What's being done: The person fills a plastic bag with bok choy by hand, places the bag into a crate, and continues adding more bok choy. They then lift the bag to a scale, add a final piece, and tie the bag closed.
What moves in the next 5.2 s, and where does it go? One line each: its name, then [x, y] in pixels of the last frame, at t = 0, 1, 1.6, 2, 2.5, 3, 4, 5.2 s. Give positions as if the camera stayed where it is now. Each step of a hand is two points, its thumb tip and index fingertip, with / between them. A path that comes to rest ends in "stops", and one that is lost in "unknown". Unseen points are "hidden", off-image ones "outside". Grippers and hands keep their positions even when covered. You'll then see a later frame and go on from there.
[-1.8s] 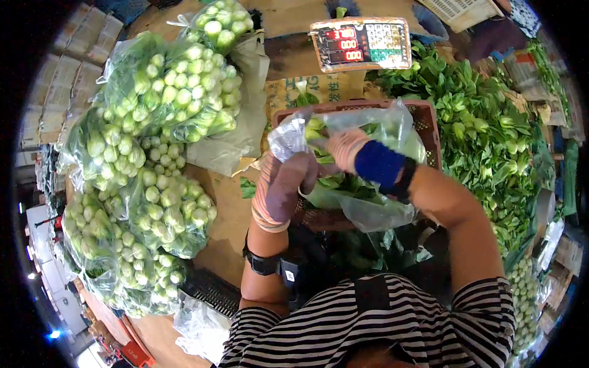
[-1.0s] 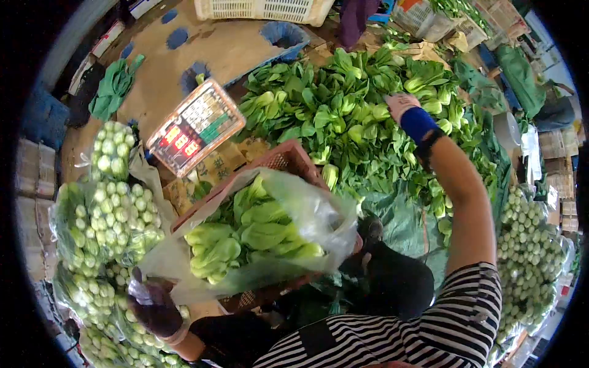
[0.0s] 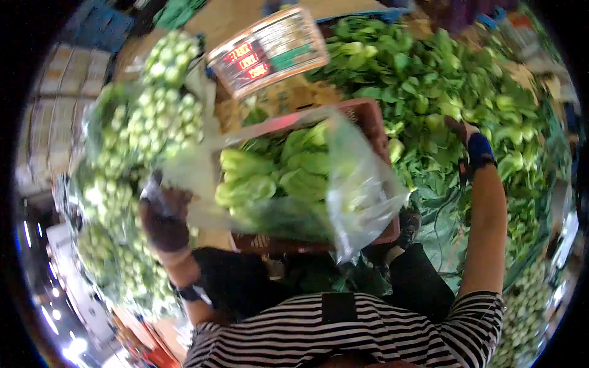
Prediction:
clear plastic bag: [290, 179] [210, 219] [208, 209] [268, 212] [296, 199] [313, 193] [302, 195] [234, 221]
bok choy head: [442, 124] [266, 186] [266, 176] [259, 179] [259, 179] hidden hidden hidden
bok choy head: hidden hidden hidden hidden [444, 141] [440, 121] [417, 163] [227, 228]
left hand: [141, 199]/[159, 170] [150, 242]/[171, 244] [149, 241]/[165, 214] [132, 238]/[157, 207] [133, 213]/[152, 183] [140, 203]/[160, 167] [161, 219]/[180, 185] [133, 232]/[170, 210]
right hand: [446, 117]/[447, 113] [248, 168]/[264, 159] [266, 162]/[275, 155] [378, 245]/[390, 230] [482, 173]/[486, 166] [446, 127]/[454, 122] [418, 161]/[414, 154] [276, 248]/[266, 247]

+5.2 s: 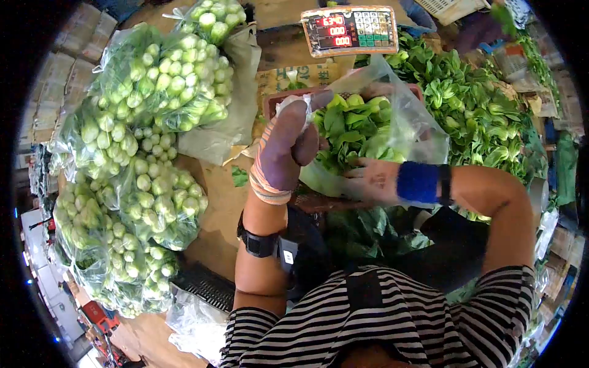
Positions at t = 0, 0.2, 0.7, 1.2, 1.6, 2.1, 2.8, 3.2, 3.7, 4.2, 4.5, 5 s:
clear plastic bag: [368, 133] [369, 139] [363, 145] [368, 140] [365, 143] [363, 127] stops
bunch of bok choy: hidden hidden hidden hidden [463, 138] [420, 173] [447, 164] [459, 155] [455, 151] [506, 177] [529, 210] [435, 195]
left hand: [293, 99]/[327, 99] [266, 96]/[311, 92] [268, 93]/[310, 98] [202, 117]/[281, 96] [290, 121]/[283, 121] [478, 209]/[467, 208] [459, 164]/[454, 148] [465, 162]/[466, 137] [464, 140]/[459, 137] [485, 199]/[497, 179] [503, 240]/[516, 199] [425, 216]/[432, 170]
right hand: [363, 185]/[348, 188] [444, 158]/[436, 138] [474, 117]/[469, 100] [510, 94]/[494, 72] [482, 143]/[474, 132] [426, 178]/[424, 172] [431, 140]/[429, 127] [483, 143]/[480, 129] [479, 136]/[489, 133] [530, 183]/[533, 172] [549, 205]/[571, 178] [467, 174]/[498, 136]

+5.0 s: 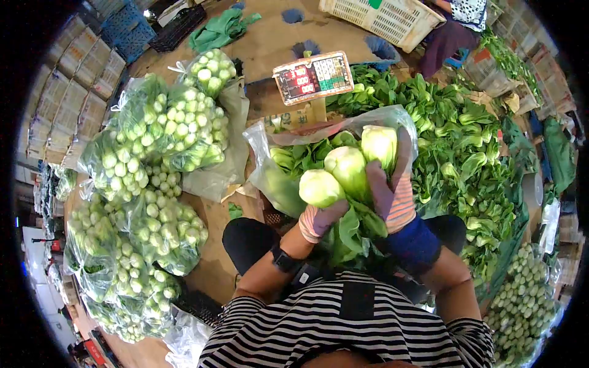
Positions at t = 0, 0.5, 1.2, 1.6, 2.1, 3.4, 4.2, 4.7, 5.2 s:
clear plastic bag: [322, 156] [322, 156] [336, 167] [337, 163] [335, 150] [317, 156] stops
bunch of bok choy: [350, 184] [328, 174] [364, 144] [353, 145] [340, 143] stops
bunch of large bok choy: hidden hidden hidden hidden hidden [477, 157] [445, 181] [458, 174] [425, 201]
left hand: [346, 202]/[356, 171] [310, 183]/[329, 165] [356, 151]/[358, 134] [357, 148]/[346, 122] [375, 140]/[366, 130] [460, 149]/[454, 149] [442, 164]/[440, 166] [454, 181]/[460, 167] [396, 222]/[411, 216]
right hand: [376, 164]/[399, 127] [351, 166]/[370, 132] [408, 108]/[399, 111] [408, 108]/[401, 110] [381, 159]/[383, 143] [475, 154]/[483, 161] [478, 204]/[481, 198] [476, 227]/[483, 218] [453, 182]/[463, 152]

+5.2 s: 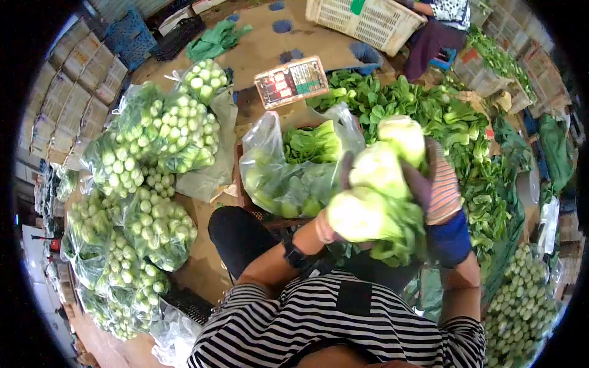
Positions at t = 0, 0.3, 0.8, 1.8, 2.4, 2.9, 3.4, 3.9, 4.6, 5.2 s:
clear plastic bag: [299, 164] [299, 164] [296, 168] [291, 155] [285, 162] [284, 156] [287, 153] [290, 154] [294, 166] [300, 172]
bunch of large bok choy: [382, 189] [308, 199] [372, 169] [279, 171] [272, 170] [291, 176] [277, 153] [278, 158] stops
left hand: [356, 212]/[374, 207] [280, 251]/[296, 207] [271, 141]/[251, 127] [201, 166]/[203, 156] [183, 157]/[202, 132] [189, 162]/[209, 135] [187, 152]/[208, 131] [185, 153]/[211, 126] [185, 146]/[210, 130] [195, 144]/[199, 132]
right hand: [406, 165]/[419, 135] [307, 284]/[312, 190] [368, 176]/[342, 162] [262, 165]/[259, 141] [250, 147]/[261, 131] [269, 147]/[272, 138] [258, 181]/[246, 180] [270, 179]/[255, 171] [391, 140]/[383, 134] [457, 279]/[463, 272]

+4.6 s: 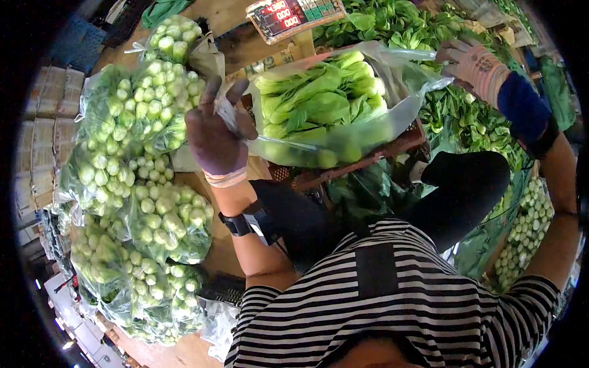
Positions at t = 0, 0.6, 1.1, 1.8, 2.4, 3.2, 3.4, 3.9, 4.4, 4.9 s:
clear plastic bag: [327, 106] [327, 111] [408, 87] stops
bunch of bok choy: hidden hidden hidden [485, 141] [503, 168] [462, 148] [459, 159] [447, 145] [514, 130] [509, 154]
left hand: [187, 112]/[221, 77] [202, 104]/[199, 87] [543, 152]/[542, 139] [487, 117]/[489, 114] [463, 137]/[460, 135] [462, 156]/[461, 141] [455, 161]/[464, 158] [443, 151]/[446, 138] [502, 155]/[512, 131] [510, 190]/[528, 148]
right hand: [460, 74]/[449, 67] [502, 214]/[505, 207] [472, 177]/[473, 176] [485, 153]/[491, 148] [493, 169]/[499, 176] [462, 172]/[471, 170] [453, 160]/[454, 160] [476, 157]/[484, 157] [529, 135]/[526, 119] [550, 143]/[514, 115]

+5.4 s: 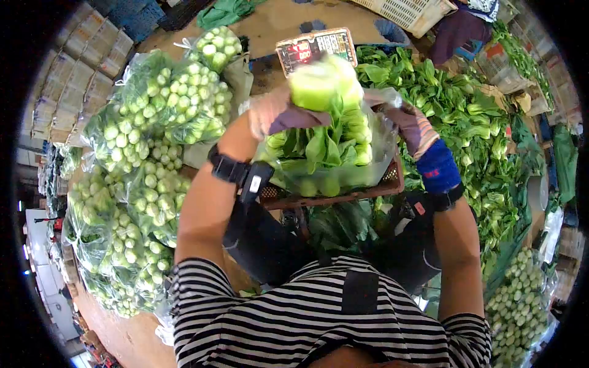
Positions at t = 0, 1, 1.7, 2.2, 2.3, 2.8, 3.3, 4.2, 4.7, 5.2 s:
clear plastic bag: [324, 147] [336, 139] [315, 132] [338, 132] [341, 133] [335, 136] [313, 138] [290, 129] [299, 134] [308, 124]
bunch of bok choy: [324, 101] [358, 141] [339, 135] [356, 144] [353, 143] [353, 141] hidden hidden hidden hidden
left hand: [325, 124]/[340, 95] [348, 154]/[354, 134] [321, 127]/[326, 119] [345, 156]/[345, 150] [339, 151]/[339, 145] [308, 119]/[302, 105] [316, 140]/[317, 125] [330, 163]/[333, 154] [300, 128]/[295, 127] [282, 123]/[284, 124]
right hand: [388, 107]/[381, 104] [392, 111]/[387, 109] [402, 99]/[401, 95] [394, 104]/[388, 101] [394, 105]/[388, 103] [388, 111]/[381, 101] [329, 126]/[318, 111] [313, 139]/[281, 128] [323, 139]/[321, 131] [349, 144]/[347, 135]

